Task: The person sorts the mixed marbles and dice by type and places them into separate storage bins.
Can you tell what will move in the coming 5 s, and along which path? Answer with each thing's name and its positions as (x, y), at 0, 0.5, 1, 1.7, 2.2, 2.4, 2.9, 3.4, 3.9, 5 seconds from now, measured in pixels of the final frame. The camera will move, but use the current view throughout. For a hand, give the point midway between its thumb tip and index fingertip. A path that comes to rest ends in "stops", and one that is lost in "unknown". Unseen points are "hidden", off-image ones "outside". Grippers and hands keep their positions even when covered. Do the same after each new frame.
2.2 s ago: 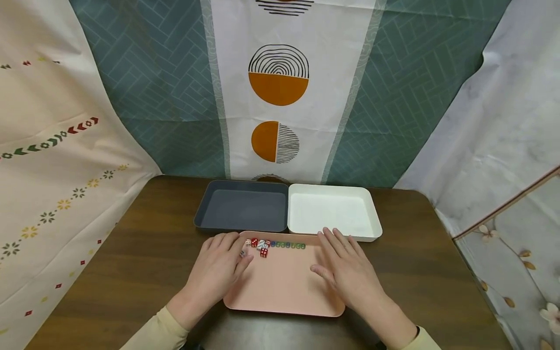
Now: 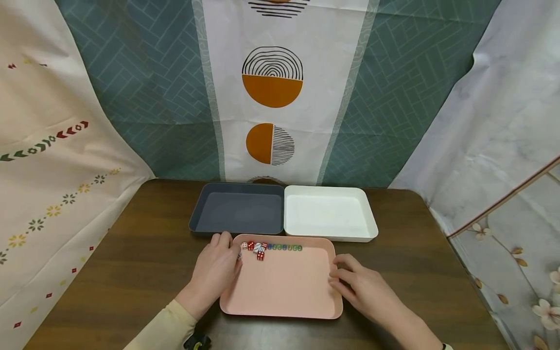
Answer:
white die: (240, 258) (240, 259) (238, 247) (234, 232) (232, 215) (233, 213) (234, 214) (235, 215) hidden (234, 215)
left hand: (235, 253) (234, 253) (235, 252) (230, 233) (228, 217) (229, 215) (229, 216) (230, 216) (232, 215) (248, 241)

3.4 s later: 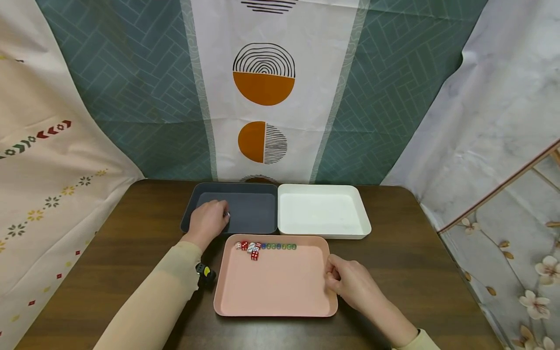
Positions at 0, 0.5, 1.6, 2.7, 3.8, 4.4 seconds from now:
left hand: (223, 216) (225, 215) (241, 241) (252, 258) stops

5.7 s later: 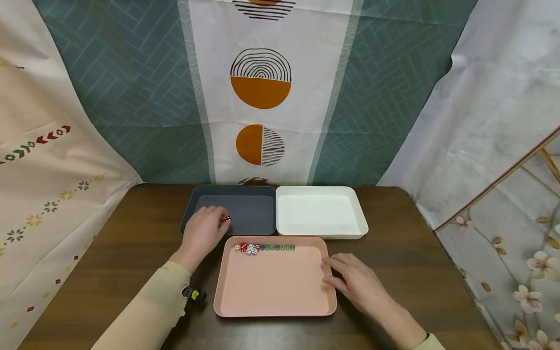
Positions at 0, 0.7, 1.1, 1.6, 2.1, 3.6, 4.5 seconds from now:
left hand: (224, 222) (228, 225) (228, 224) (230, 223) (233, 228) (249, 252) (249, 252)
right hand: (320, 272) (320, 272) (321, 273) (320, 272) (321, 272) (319, 268) (314, 249)

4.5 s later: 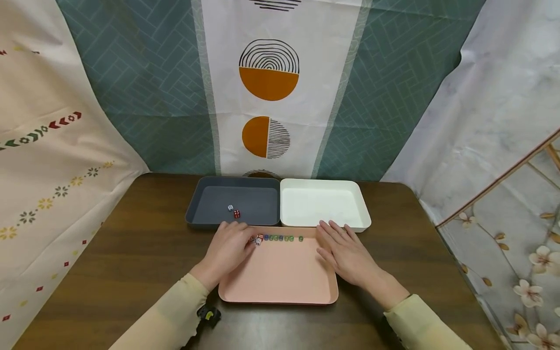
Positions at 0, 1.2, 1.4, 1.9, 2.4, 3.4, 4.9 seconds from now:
white die: hidden (248, 233) (244, 224) (227, 211) stops
left hand: (253, 242) (247, 235) (243, 228) (224, 213) (220, 214) (222, 214) (245, 240)

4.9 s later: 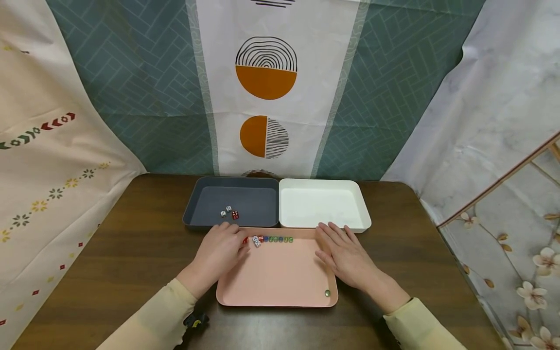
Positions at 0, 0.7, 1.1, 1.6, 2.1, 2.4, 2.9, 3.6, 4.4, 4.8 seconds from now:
red die: hidden hidden hidden hidden (225, 211) (218, 203) (215, 202) (215, 206) hidden hidden
left hand: (243, 242) (243, 241) (243, 243) (243, 241) (223, 213) (216, 206) (212, 204) (213, 208) (216, 204) (217, 203)

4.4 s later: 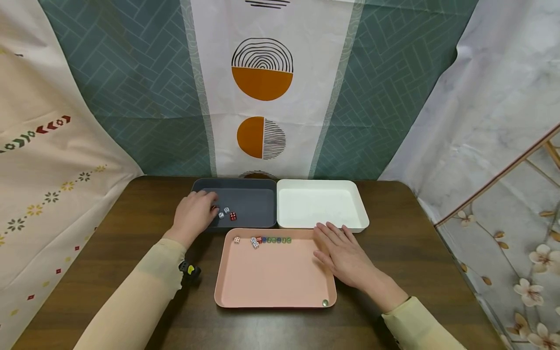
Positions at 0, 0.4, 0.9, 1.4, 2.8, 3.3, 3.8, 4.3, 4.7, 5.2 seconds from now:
white die: (237, 239) (237, 239) (237, 239) (237, 239) (237, 239) hidden hidden hidden hidden (233, 214)
left hand: (213, 206) (215, 205) (218, 206) (222, 211) (236, 240) (235, 240) (236, 241) (238, 243) (235, 235) (230, 219)

